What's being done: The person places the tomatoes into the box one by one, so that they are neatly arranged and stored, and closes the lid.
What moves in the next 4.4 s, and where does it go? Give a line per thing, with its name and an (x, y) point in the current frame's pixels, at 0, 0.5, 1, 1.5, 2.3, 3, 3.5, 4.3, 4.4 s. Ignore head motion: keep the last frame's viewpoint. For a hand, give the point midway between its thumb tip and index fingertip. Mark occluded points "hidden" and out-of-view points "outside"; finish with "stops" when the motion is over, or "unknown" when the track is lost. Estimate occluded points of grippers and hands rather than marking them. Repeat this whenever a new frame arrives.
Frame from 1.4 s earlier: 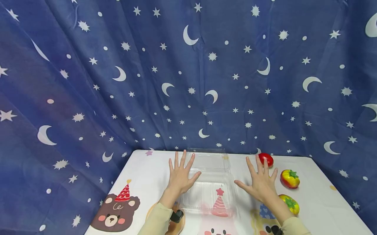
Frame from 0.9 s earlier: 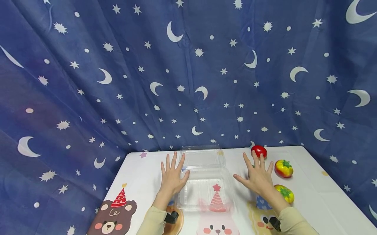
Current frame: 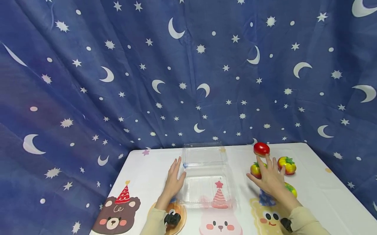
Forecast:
yellow-red tomato with green stem: (289, 191) (289, 191) (289, 191) (289, 191) (283, 190) (283, 189) (278, 186) (266, 179) (264, 178)
right hand: (251, 166) (263, 171) (268, 177) (275, 181) (282, 189) (282, 189) (277, 185) (264, 178) (262, 177)

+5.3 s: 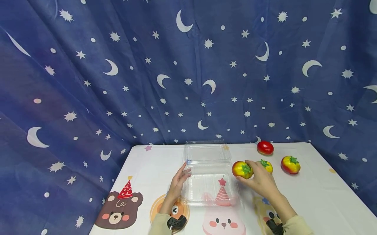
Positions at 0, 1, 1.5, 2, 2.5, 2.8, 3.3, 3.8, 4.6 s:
yellow-red tomato with green stem: (242, 170) (212, 174) (199, 177) stops
right hand: (240, 169) (210, 173) (198, 178) (197, 177) (196, 177) (195, 176) (198, 173) (214, 163) (261, 153)

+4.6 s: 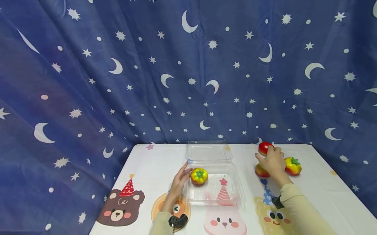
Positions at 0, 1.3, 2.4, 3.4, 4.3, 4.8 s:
yellow-red tomato with green stem: (263, 170) (263, 168) (250, 160) (214, 172) (204, 185) (203, 188)
right hand: (263, 153) (260, 165) (248, 158) (211, 171) (200, 185) (199, 189)

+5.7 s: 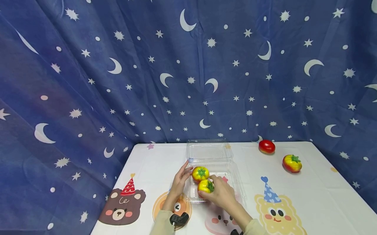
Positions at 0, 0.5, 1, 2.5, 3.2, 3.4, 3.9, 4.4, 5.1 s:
yellow-red tomato with green stem: (292, 163) (292, 163) (292, 163) (293, 166) (292, 167) (290, 167) (279, 165) (264, 160) (238, 162)
right hand: (203, 186) (214, 172) (243, 157) (297, 163) (296, 165) (294, 165) (282, 162) (264, 158) (238, 160)

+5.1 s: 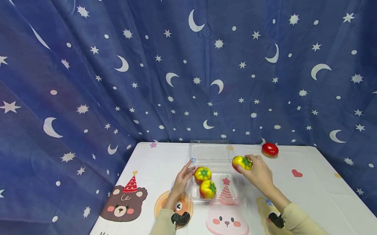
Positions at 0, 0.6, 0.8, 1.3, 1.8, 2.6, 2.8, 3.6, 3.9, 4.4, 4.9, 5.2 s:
yellow-red tomato with green stem: (242, 164) (227, 171) (225, 174) (224, 177) (223, 177) stops
right hand: (241, 162) (226, 169) (224, 172) (223, 175) (222, 176) (222, 176) (222, 175) (228, 170) (231, 168) (235, 167) (241, 166) (243, 165)

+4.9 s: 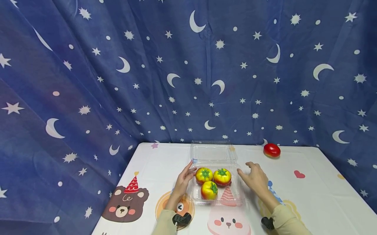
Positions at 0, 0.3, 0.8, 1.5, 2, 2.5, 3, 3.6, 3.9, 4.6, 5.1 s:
right hand: (242, 167) (245, 166) (250, 167) (258, 164) (263, 161) (269, 158) (273, 158) (272, 156) (274, 156) (274, 153) (274, 153)

